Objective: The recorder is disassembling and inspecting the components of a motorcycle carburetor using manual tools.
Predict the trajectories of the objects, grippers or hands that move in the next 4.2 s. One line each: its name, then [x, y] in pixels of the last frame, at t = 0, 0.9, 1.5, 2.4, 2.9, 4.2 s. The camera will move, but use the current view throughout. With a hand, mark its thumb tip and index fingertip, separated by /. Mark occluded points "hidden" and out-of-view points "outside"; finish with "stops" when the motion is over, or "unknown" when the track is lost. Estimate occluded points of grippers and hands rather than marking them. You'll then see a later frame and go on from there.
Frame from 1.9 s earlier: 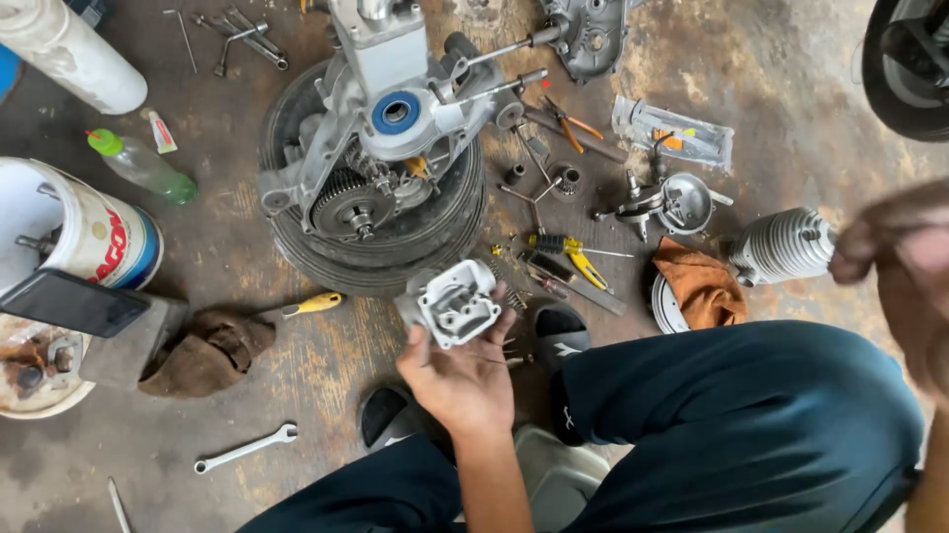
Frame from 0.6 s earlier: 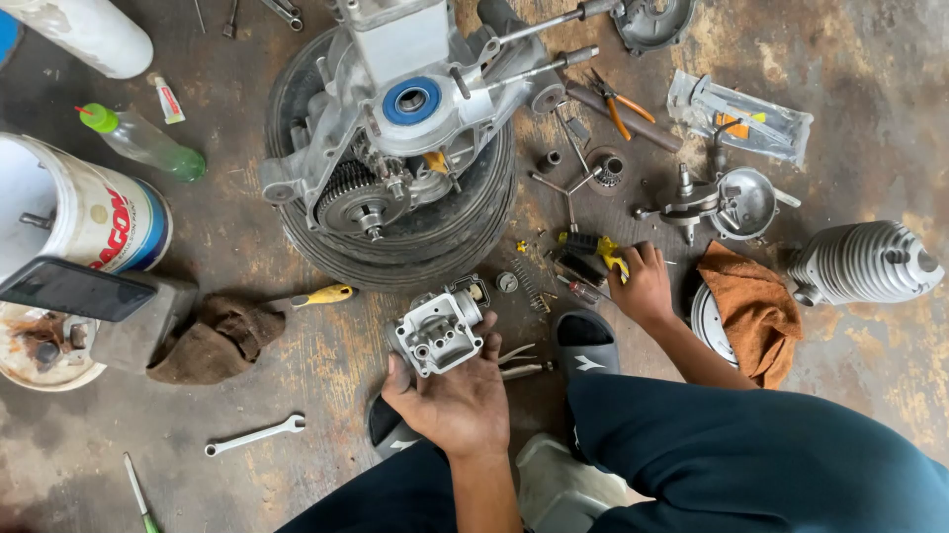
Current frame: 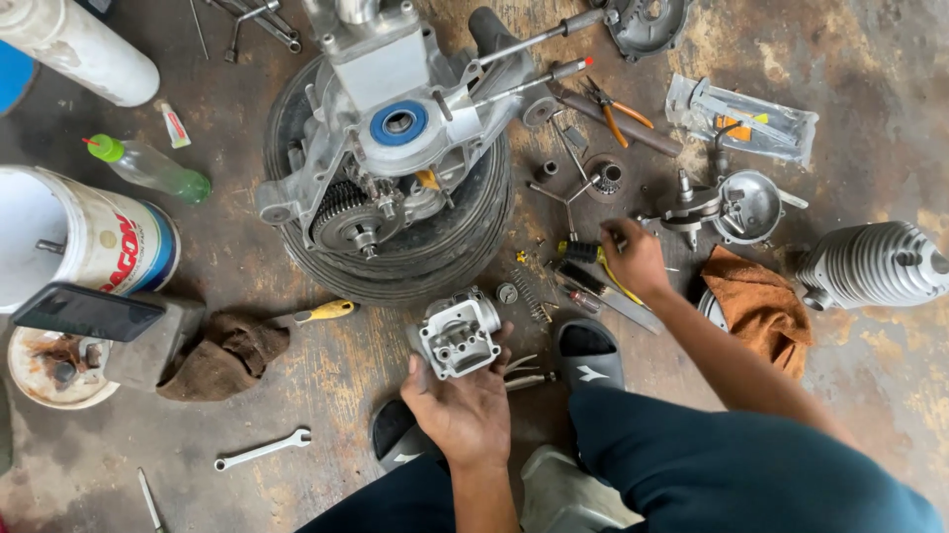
silver carburetor body: [457, 336] [487, 318] [505, 309] [508, 318] [506, 331] [477, 316]
long thin metal rod tool: [569, 150] [552, 147] [643, 261] [599, 273] [603, 278] [543, 360]
left hand: [410, 359]/[447, 313] [445, 328]/[477, 290] [463, 325]/[479, 292] [565, 329]/[467, 322] [553, 338]/[453, 329] [438, 320]/[475, 292]
right hand: [604, 236]/[604, 228] [565, 174]/[571, 161] [601, 280]/[603, 267] [579, 291]/[578, 283] [575, 298]/[575, 288] [601, 297]/[593, 280]

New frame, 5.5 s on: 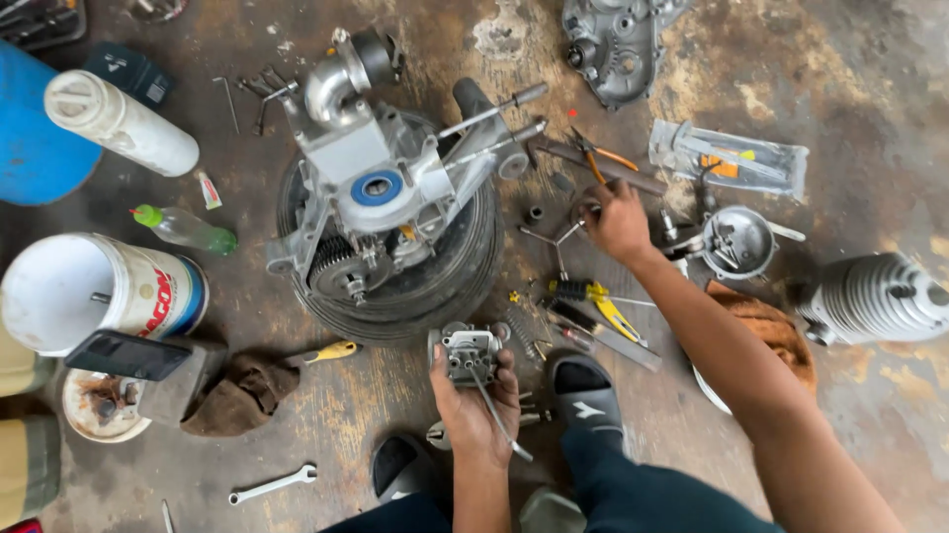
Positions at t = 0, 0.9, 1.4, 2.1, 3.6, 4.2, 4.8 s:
silver carburetor body: [470, 355] [466, 341] [483, 348] [480, 355] [481, 372] [456, 388] [453, 353]
long thin metal rod tool: [497, 415] [500, 383] hidden hidden [619, 344] [625, 275] hidden
claw hammer: [593, 163] [592, 152] [687, 305] [703, 409] [748, 322] [685, 279] [574, 194]
orange-handled pliers: [596, 155] [607, 123] [620, 133] stops
left hand: [433, 350]/[473, 332] [434, 331]/[470, 324] [489, 338]/[481, 333] [495, 347]/[486, 341] [478, 388]/[427, 360] [431, 417]/[400, 366] [414, 373]/[418, 323]
right hand: [584, 214]/[593, 192] [602, 172]/[621, 138] [707, 343]/[701, 319] [719, 421]/[713, 378] [697, 348]/[707, 335] [664, 306]/[674, 287] [574, 222]/[595, 203]

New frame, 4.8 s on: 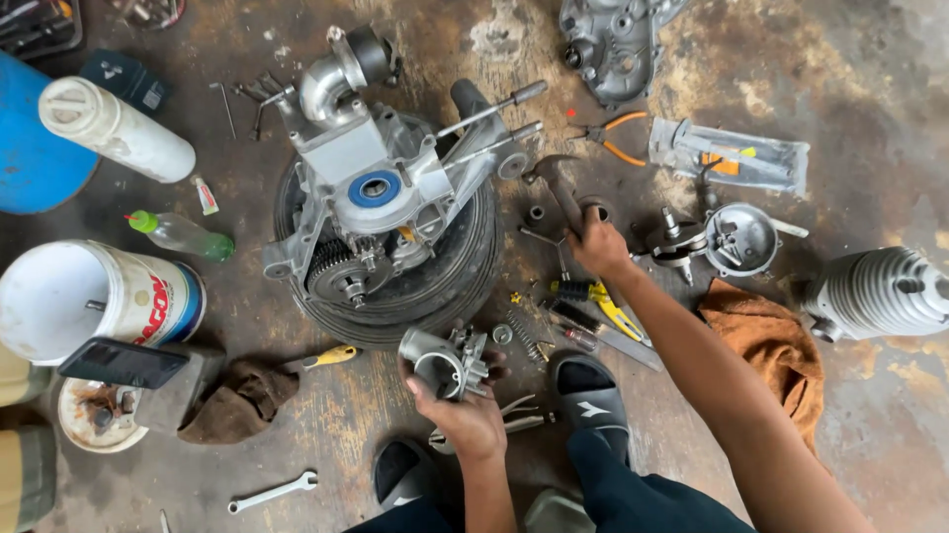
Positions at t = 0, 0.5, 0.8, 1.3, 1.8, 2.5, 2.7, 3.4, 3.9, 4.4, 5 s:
silver carburetor body: [446, 363] [465, 351] [471, 349] [513, 386] [519, 410] [529, 422] [531, 412] [449, 394] [453, 394] [465, 386] [530, 372]
claw hammer: [568, 204] [563, 191] [563, 194] [531, 315] stops
left hand: [406, 382]/[411, 332] [430, 362]/[438, 322] [442, 373]/[433, 327] [456, 395]/[472, 345] [448, 428]/[467, 389] [477, 422]/[527, 388] [477, 415]/[526, 383] [387, 416]/[436, 379] [391, 412]/[439, 371] [409, 407]/[454, 369] [495, 411]/[520, 358]
right hand: [568, 232]/[589, 214] [555, 214]/[569, 199] [558, 215]/[570, 181] [559, 440]/[499, 337] [553, 456]/[489, 374] [552, 457]/[495, 384] [548, 457]/[492, 374] [568, 360]/[564, 344] [562, 368]/[548, 336] [571, 351]/[566, 320] [619, 473]/[593, 451]

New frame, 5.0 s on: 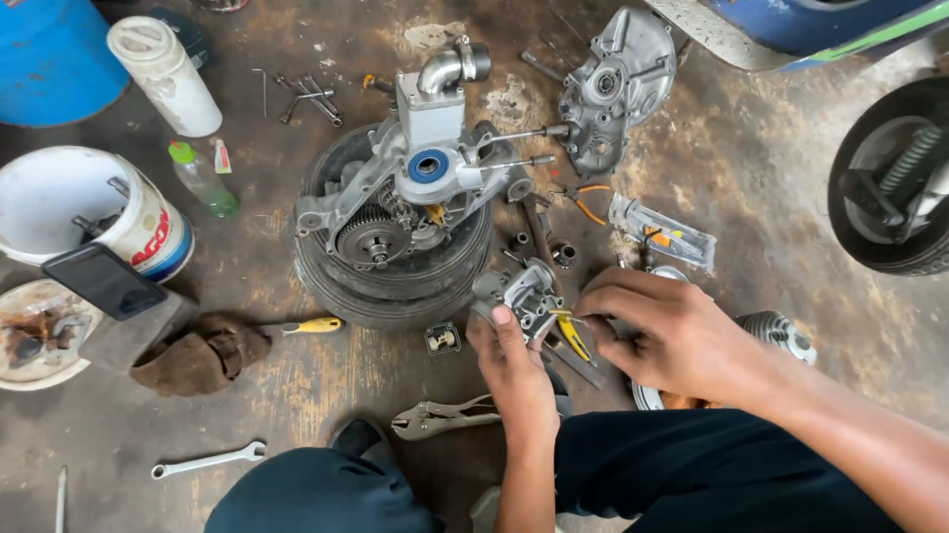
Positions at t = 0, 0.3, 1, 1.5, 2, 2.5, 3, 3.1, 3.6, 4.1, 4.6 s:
left hand: [494, 319]/[508, 299] [507, 317]/[513, 295] [521, 328]/[501, 292] [523, 334]/[503, 292] [530, 335]/[506, 292] [529, 336]/[505, 294] [530, 336]/[510, 294] [530, 334]/[508, 293] [529, 329]/[511, 293] stops

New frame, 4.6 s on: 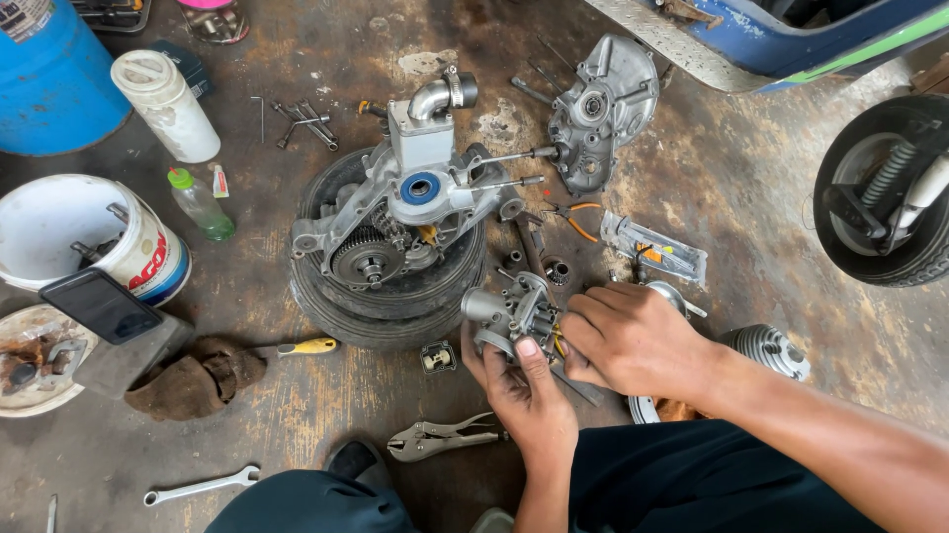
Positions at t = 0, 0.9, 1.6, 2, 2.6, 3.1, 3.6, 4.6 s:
silver carburetor body: [513, 315] [515, 311] [514, 314] [512, 313] [510, 315] [418, 331] [397, 327] [439, 327]
small brass jet: [558, 336] [558, 328] [558, 327] [552, 326] [550, 329] [432, 346] [401, 341] hidden
left hand: [519, 340]/[509, 313] [522, 335]/[515, 313] [519, 334]/[513, 312] [519, 332]/[512, 314] [517, 331]/[510, 319] [388, 342]/[396, 322] [361, 334]/[384, 314] [402, 332]/[417, 326]
right hand: [573, 352]/[583, 332] [568, 342]/[582, 329] [564, 343]/[583, 325] [566, 345]/[579, 328] [563, 349]/[580, 331] [563, 305]/[574, 305] [537, 335]/[538, 325] [497, 364]/[497, 353]

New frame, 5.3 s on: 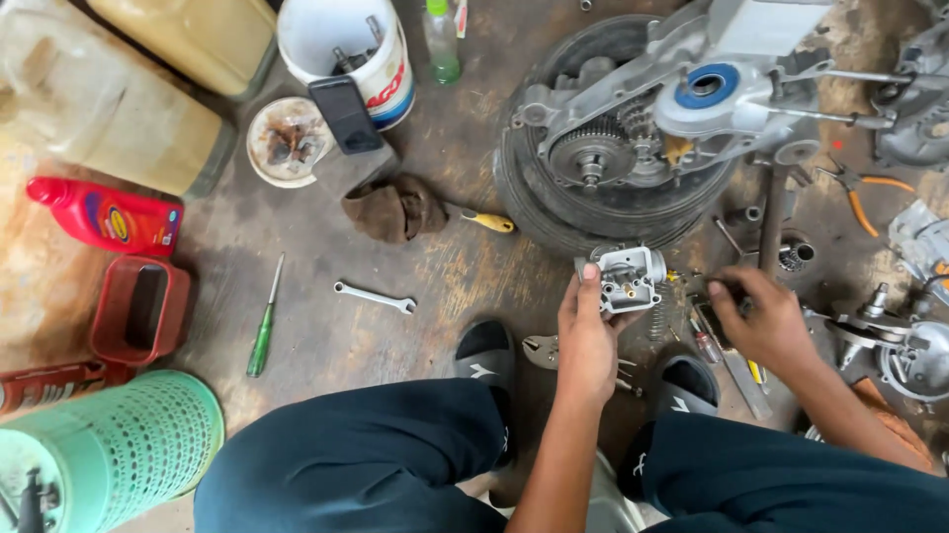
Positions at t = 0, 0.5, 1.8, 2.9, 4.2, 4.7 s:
silver carburetor body: [624, 278] [628, 287] [774, 357] [733, 365] [722, 354] [697, 336]
orange rag: [887, 415] [887, 415] outside outside hidden [891, 470]
small brass jet: [629, 289] [623, 300] [772, 368] hidden hidden hidden
left hand: [583, 269]/[613, 262] [585, 279]/[621, 266] [762, 341]/[758, 332] [721, 341]/[730, 339] [751, 364]/[723, 364] [709, 337]/[686, 339]
right hand: [712, 291]/[717, 278] [833, 302]/[840, 292] outside/[945, 456] outside/[929, 417] [767, 414]/[801, 395] [779, 384]/[802, 370]

